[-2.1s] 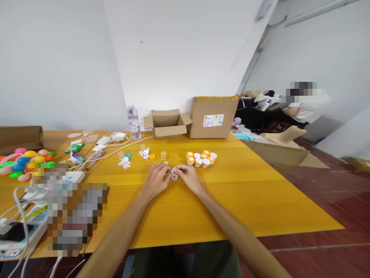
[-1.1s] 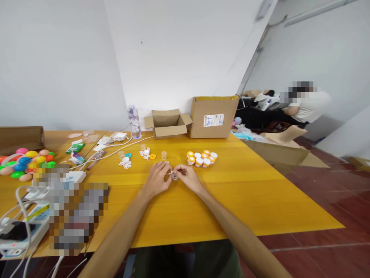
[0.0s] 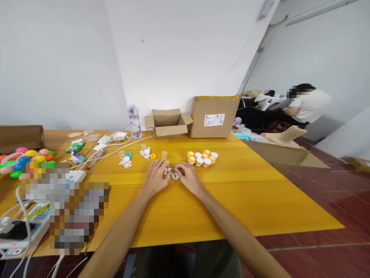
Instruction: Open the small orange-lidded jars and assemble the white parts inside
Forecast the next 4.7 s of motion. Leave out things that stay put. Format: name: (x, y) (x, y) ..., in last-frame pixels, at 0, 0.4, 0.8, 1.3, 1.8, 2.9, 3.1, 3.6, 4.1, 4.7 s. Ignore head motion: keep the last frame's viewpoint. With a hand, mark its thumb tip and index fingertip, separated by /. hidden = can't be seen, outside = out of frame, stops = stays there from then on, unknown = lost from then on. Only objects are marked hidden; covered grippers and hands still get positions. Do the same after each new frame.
clear plastic jar: (164, 155) (164, 155) (164, 155) (164, 155) (164, 155) hidden hidden hidden hidden (170, 145)
orange jar lid: (175, 177) (175, 177) (175, 177) (175, 177) (175, 176) (162, 159) (163, 155) (163, 150) stops
bunch of small white parts: (168, 171) (168, 171) (168, 171) (168, 171) (167, 169) hidden hidden hidden (167, 154) (167, 153)
left hand: (166, 171)/(169, 171) (166, 170)/(169, 171) (169, 171)/(171, 172) (162, 168)/(165, 166) (162, 166)/(168, 164) (152, 158)/(155, 162) (158, 163)/(160, 167) (161, 165)/(162, 168) (161, 165)/(163, 169) (163, 168)/(165, 170)
right hand: (175, 170)/(173, 172) (174, 168)/(171, 172) (171, 169)/(170, 173) (172, 167)/(170, 169) (165, 178)/(166, 163) (157, 161)/(158, 158) (158, 156)/(160, 155) (156, 150)/(161, 150) (163, 142)/(162, 145) (165, 145)/(165, 145)

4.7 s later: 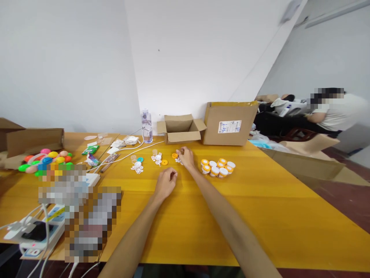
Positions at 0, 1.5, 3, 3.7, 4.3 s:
right hand: (176, 151)/(177, 150) (178, 165)/(176, 160) (195, 172)/(195, 162) (207, 175)/(206, 164) (210, 177)/(209, 164)

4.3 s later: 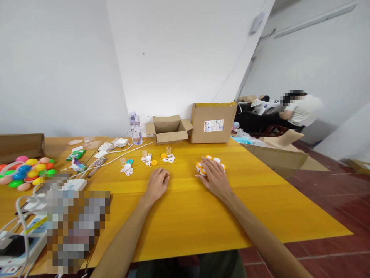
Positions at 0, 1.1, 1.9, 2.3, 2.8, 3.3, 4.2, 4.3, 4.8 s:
clear plastic jar: hidden (222, 183) (179, 184) (176, 183) (171, 178) stops
orange jar lid: hidden (226, 187) (184, 188) (179, 186) (173, 182) (172, 180) (172, 180) (172, 179) hidden
left hand: (166, 178)/(170, 178) (166, 180)/(170, 180) (177, 183)/(178, 182) (176, 179)/(175, 182) (177, 181)/(175, 179) (170, 179)/(170, 181) stops
right hand: (197, 174)/(197, 162) (221, 189)/(220, 184) (180, 191)/(183, 185) (172, 190)/(177, 185) (172, 187)/(172, 181) (198, 157)/(200, 154) (198, 168)/(198, 166) (197, 169)/(199, 164) (198, 164)/(198, 164)

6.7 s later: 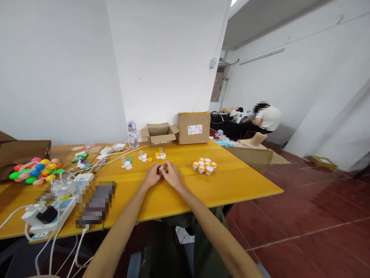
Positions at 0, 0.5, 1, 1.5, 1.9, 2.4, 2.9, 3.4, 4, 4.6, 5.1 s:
clear plastic jar: (161, 169) (161, 167) (163, 169) (162, 169) (162, 169) (163, 170) (162, 170) (163, 170) (166, 167) (172, 167) (172, 164)
left hand: (162, 173)/(164, 170) (164, 167)/(162, 167) (162, 162)/(159, 170) (160, 161)/(157, 170) (161, 161)/(157, 170) (160, 162)/(157, 170) (161, 161)/(157, 170) (161, 162)/(157, 171) (159, 159)/(156, 168) (156, 160)/(155, 165) (161, 167)/(160, 168)
right hand: (159, 169)/(160, 168) (162, 168)/(163, 169) (160, 172)/(161, 166) (159, 171)/(160, 168) (160, 172)/(160, 168) (159, 171)/(159, 169) (159, 171)/(160, 169) (160, 171)/(161, 169) (163, 167)/(164, 165) (169, 168)/(170, 167) (160, 171)/(157, 171)

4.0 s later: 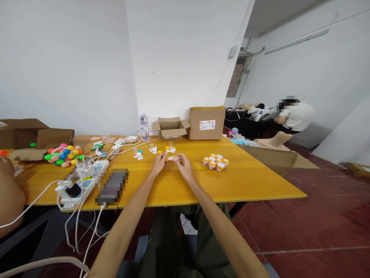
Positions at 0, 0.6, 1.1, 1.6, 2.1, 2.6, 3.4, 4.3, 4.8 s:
left hand: (169, 151)/(166, 160) (166, 152)/(165, 157) (171, 159)/(169, 160) (173, 163)/(170, 160) stops
right hand: (173, 159)/(174, 157) (178, 162)/(179, 160) (169, 163)/(166, 163) (168, 162)/(169, 161) (169, 163)/(169, 162) (169, 163)/(170, 161) stops

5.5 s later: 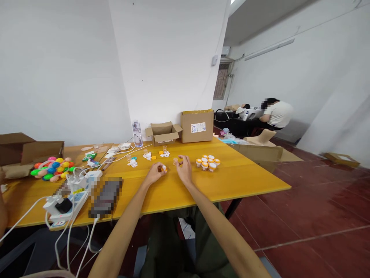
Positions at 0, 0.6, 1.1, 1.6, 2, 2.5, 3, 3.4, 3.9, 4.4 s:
clear plastic jar: (176, 161) (178, 157) (181, 151) stops
left hand: (166, 173)/(164, 171) (166, 172)/(164, 172) (166, 172)/(164, 174) (165, 167)/(162, 169) (167, 169)/(164, 170) (167, 170)/(166, 172) (166, 171)/(165, 172) (161, 166)/(160, 165) (164, 166)/(161, 165) (166, 168)/(163, 166)
right hand: (174, 162)/(174, 159) (174, 161)/(174, 157) (178, 152)/(179, 148) (165, 168)/(165, 164) (161, 174)/(161, 171) (163, 174)/(161, 171) (163, 175)/(161, 172) (163, 175)/(163, 172) (163, 166)/(163, 167) (162, 166)/(163, 171)

